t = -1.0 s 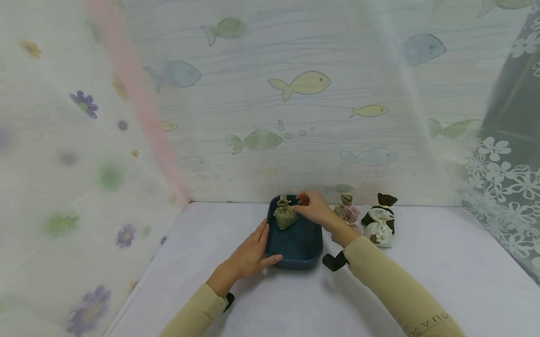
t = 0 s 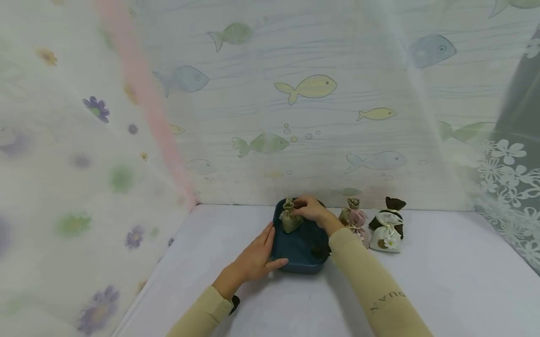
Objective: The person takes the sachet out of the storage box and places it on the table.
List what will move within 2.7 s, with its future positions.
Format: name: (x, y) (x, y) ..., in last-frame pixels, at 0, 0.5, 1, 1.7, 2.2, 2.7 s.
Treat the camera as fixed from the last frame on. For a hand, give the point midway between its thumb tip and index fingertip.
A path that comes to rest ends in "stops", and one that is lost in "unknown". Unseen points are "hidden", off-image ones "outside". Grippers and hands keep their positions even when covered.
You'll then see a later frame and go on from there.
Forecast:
olive green drawstring sachet: (290, 219) (290, 219) (288, 216) (292, 213) (309, 229) (338, 249)
right hand: (289, 207) (288, 210) (284, 208) (289, 208) (306, 223) (337, 244)

